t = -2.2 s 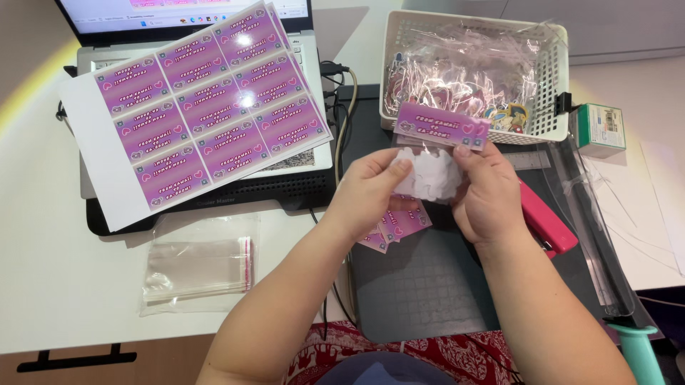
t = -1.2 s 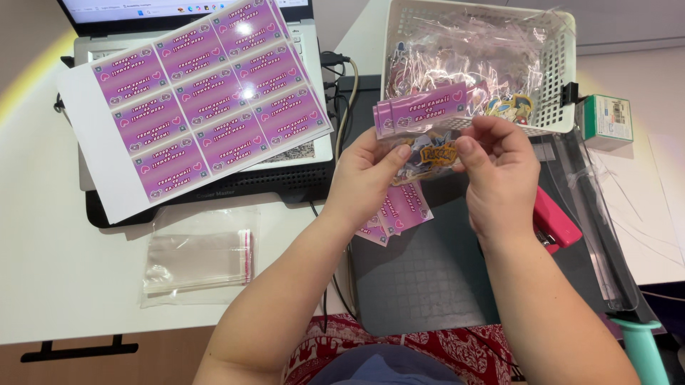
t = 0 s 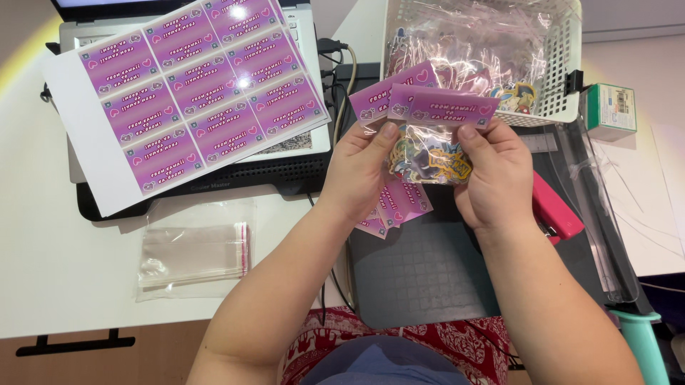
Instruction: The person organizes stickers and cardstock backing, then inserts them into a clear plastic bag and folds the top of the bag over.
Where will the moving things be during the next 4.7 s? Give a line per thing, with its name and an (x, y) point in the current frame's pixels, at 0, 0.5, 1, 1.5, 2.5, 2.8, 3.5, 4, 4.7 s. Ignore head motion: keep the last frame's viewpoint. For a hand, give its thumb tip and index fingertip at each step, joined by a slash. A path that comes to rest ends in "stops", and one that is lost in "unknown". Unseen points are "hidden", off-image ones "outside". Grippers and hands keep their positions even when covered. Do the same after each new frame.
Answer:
stack of sticker packets with pink headers: (430, 130) (432, 138) (431, 149) (433, 144) (427, 171) (426, 183) (424, 178) (411, 150) (407, 146)
left hand: (396, 121)/(402, 113) (406, 132)/(406, 118) (410, 149)/(408, 124) (417, 148)/(415, 141) (411, 141)/(414, 157) (397, 133)/(408, 161) (417, 154)/(416, 157) (386, 116)/(390, 107) (396, 142)/(388, 112)
right hand: (462, 123)/(464, 118) (461, 127)/(463, 119) (443, 145)/(454, 123) (427, 144)/(449, 127) (442, 150)/(439, 150) (460, 138)/(448, 152) (450, 142)/(446, 170) (426, 144)/(418, 143) (409, 146)/(416, 119)

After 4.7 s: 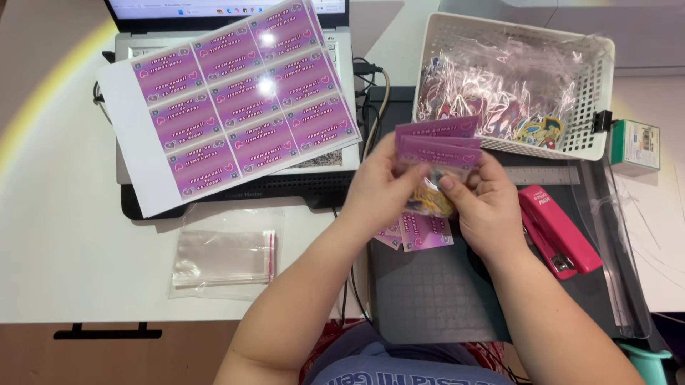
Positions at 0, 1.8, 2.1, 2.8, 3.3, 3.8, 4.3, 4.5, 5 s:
stack of sticker packets with pink headers: (435, 171) (303, 114) stops
clear bag of pastel pink stickers: hidden hidden hidden (511, 110) (435, 140) (453, 154) (423, 139) (423, 138) (440, 144)
clear bag of yellow and blue stickers: (538, 129) (538, 129) (538, 129) (538, 129) (538, 129) (534, 123) (561, 176) (489, 239) (475, 234)
right hand: (438, 174)/(447, 148) (463, 92)/(447, 80) (493, 69)/(484, 36) (540, 100)/(538, 91) (531, 114)/(546, 55) (559, 81)/(554, 71) (582, 130)/(578, 122) (487, 183)/(477, 174) (495, 121)/(516, 103)

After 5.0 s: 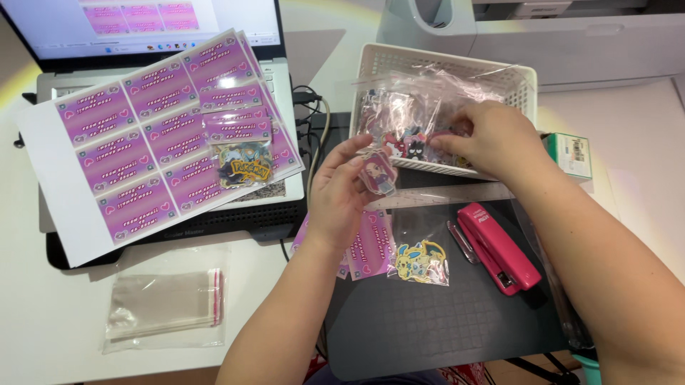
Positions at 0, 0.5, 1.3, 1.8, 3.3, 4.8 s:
clear bag of pastel pink stickers: (378, 170) (383, 169) (389, 165) (376, 171) (388, 167) (602, 112)
left hand: (360, 161)/(368, 138) (375, 165)/(379, 141) (379, 165)/(374, 144) (376, 164)/(367, 144) (368, 166)/(375, 142) (404, 189)/(406, 156)
right hand: (432, 145)/(452, 125) (472, 111)/(476, 98) (432, 150)/(447, 79) (476, 125)/(474, 80) (485, 101)/(539, 22) (606, 120)/(632, 102)

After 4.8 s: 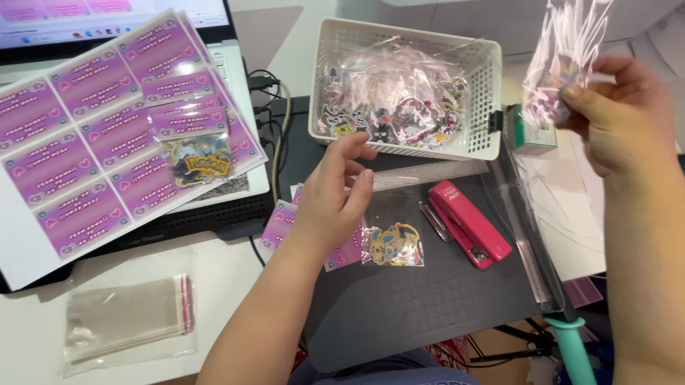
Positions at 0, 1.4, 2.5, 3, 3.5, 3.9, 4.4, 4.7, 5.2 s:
clear bag of pastel pink stickers: (560, 80) (538, 128) stops
pink printed header card: (346, 243) (346, 243) (349, 251) (348, 245) (357, 228) (355, 224) (352, 233) (356, 235) (388, 216)
left hand: (367, 173)/(367, 139) (345, 169)/(353, 151) (370, 286)/(354, 243) (352, 262)/(330, 206) (379, 277)/(344, 214) (360, 249)/(343, 209) (354, 255)/(342, 215) (353, 267)/(349, 215) (379, 214)/(372, 183)
right hand: (564, 87)/(588, 68) (440, 203)/(427, 175) (362, 243)/(354, 223) (358, 257)/(347, 218) (362, 232)/(359, 204) (365, 239)/(359, 210) (362, 262)/(353, 212) (358, 252)/(361, 201) (405, 222)/(416, 208)

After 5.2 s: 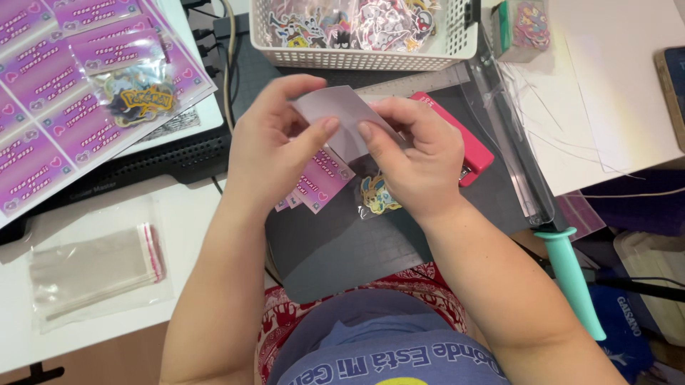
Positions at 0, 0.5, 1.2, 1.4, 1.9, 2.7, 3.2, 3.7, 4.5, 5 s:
pink printed header card: (345, 122) (339, 127) (347, 151) (345, 151) (346, 150) (344, 167) (343, 176) (345, 136) (349, 147) (355, 155)
left hand: (334, 122)/(324, 87) (324, 124)/(325, 115) (338, 139)/(337, 132) (338, 136)/(337, 129) (331, 135)/(337, 128) (332, 139)/(336, 145) (330, 151)/(320, 156) (331, 135)/(333, 123) (336, 140)/(339, 140) (345, 149)/(346, 146)
right hand: (365, 127)/(375, 109) (353, 141)/(361, 128) (365, 137)/(369, 116) (364, 137)/(371, 118) (365, 138)/(373, 118) (372, 136)/(376, 135) (337, 164)/(334, 156) (351, 151)/(347, 135) (367, 138)/(363, 115) (370, 135)/(370, 123)

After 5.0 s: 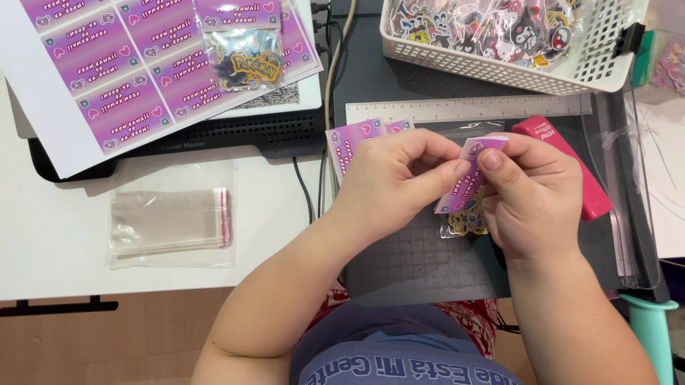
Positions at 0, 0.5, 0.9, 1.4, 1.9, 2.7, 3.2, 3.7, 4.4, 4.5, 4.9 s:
pink printed header card: (469, 175) (470, 178) (467, 181) (461, 158) (464, 161) (477, 163) (466, 170) (466, 171) (455, 205) (457, 204) (360, 115)
left hand: (464, 168)/(462, 164) (462, 168)/(466, 162) (461, 163)/(461, 160) (452, 148)/(447, 138) (453, 148)/(449, 143) (452, 149)/(463, 135) (454, 154)/(454, 149) (453, 152)/(453, 155) (459, 163)/(448, 172) (455, 155)/(448, 165) (318, 65)/(329, 79)
right hand: (485, 157)/(486, 143) (489, 154)/(495, 155) (489, 149)/(490, 149) (459, 176)/(457, 149) (461, 180)/(459, 154) (479, 162)/(483, 151) (467, 169)/(467, 153) (465, 172)/(464, 154) (461, 172)/(456, 175) (457, 171)/(452, 175) (458, 189)/(449, 193)

